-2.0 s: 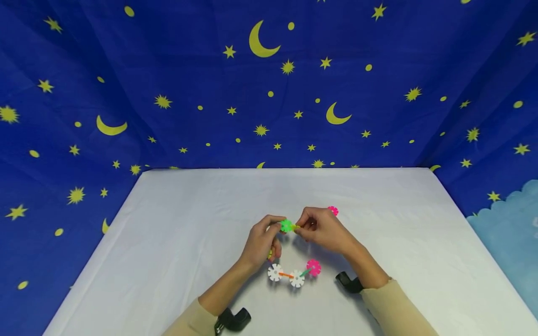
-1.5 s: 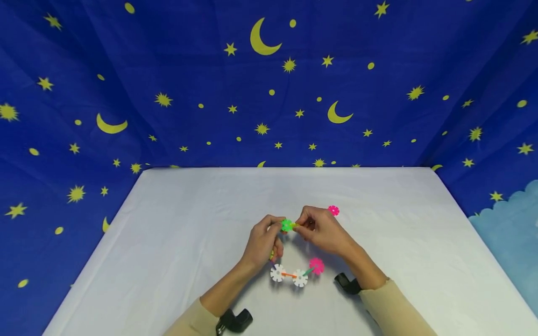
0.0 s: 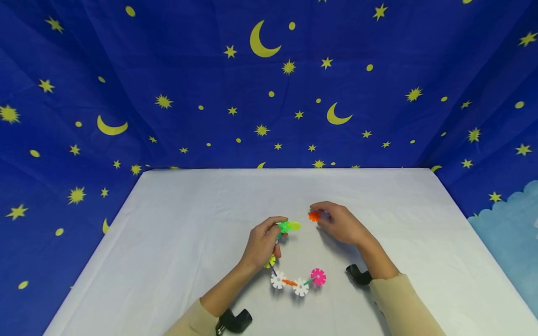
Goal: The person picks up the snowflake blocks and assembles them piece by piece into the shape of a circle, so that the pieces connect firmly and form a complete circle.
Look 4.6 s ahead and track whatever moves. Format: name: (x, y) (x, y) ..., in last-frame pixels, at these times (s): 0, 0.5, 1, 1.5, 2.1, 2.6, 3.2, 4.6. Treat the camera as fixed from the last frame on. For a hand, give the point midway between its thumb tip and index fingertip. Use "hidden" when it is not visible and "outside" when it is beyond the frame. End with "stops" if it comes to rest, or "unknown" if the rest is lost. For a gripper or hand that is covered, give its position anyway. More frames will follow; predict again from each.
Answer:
orange snowflake block: (314, 216) (316, 222) (314, 231) (310, 225) (307, 228) (306, 229) (303, 230) (304, 225)
right hand: (313, 216) (315, 223) (310, 235) (307, 224) (305, 225) (302, 226) (299, 227) (323, 204)

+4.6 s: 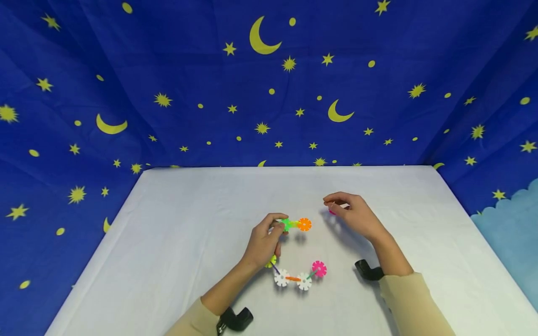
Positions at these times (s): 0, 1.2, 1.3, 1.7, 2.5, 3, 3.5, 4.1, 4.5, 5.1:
multicolored snowflake block assembly: (290, 259) (290, 256) (290, 255) (290, 254) (290, 251) (290, 250) (288, 251) (287, 249) (287, 247) (286, 245)
yellow snowflake block: (295, 224) (293, 226) (292, 226) (289, 226) (285, 224) (283, 224) hidden hidden hidden hidden
orange snowflake block: (305, 224) (303, 226) (301, 226) (299, 225) (296, 221) (293, 221) (289, 222) (286, 218) stops
pink snowflake block: (333, 210) (329, 221) (327, 220) (318, 222) (306, 225) (304, 223) (297, 225) (298, 221) (295, 219) (294, 219)
left hand: (284, 221) (283, 223) (282, 223) (280, 222) (279, 222) (280, 218) (282, 218) (280, 216) (278, 213) (277, 212)
right hand: (325, 203) (326, 223) (325, 223) (316, 225) (303, 230) (302, 228) (297, 230) (299, 226) (305, 236) (307, 224)

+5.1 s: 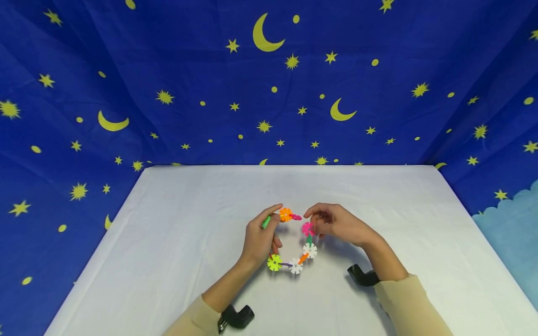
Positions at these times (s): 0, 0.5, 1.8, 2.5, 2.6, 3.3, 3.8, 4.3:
multicolored snowflake block assembly: (288, 244) (289, 241) (290, 244) (289, 244) (289, 245) (294, 239) (299, 226) (299, 225)
yellow snowflake block: hidden hidden hidden hidden hidden (284, 218) (295, 205) (299, 206)
orange snowflake block: (285, 215) (286, 216) (288, 218) (286, 219) (288, 220) (293, 215) (304, 204) (308, 207)
pink snowflake block: (296, 217) (297, 219) (298, 223) (297, 224) (298, 226) (303, 220) (312, 210) (314, 214)
right hand: (309, 223) (309, 221) (307, 225) (304, 227) (304, 227) (309, 220) (317, 212) (319, 217)

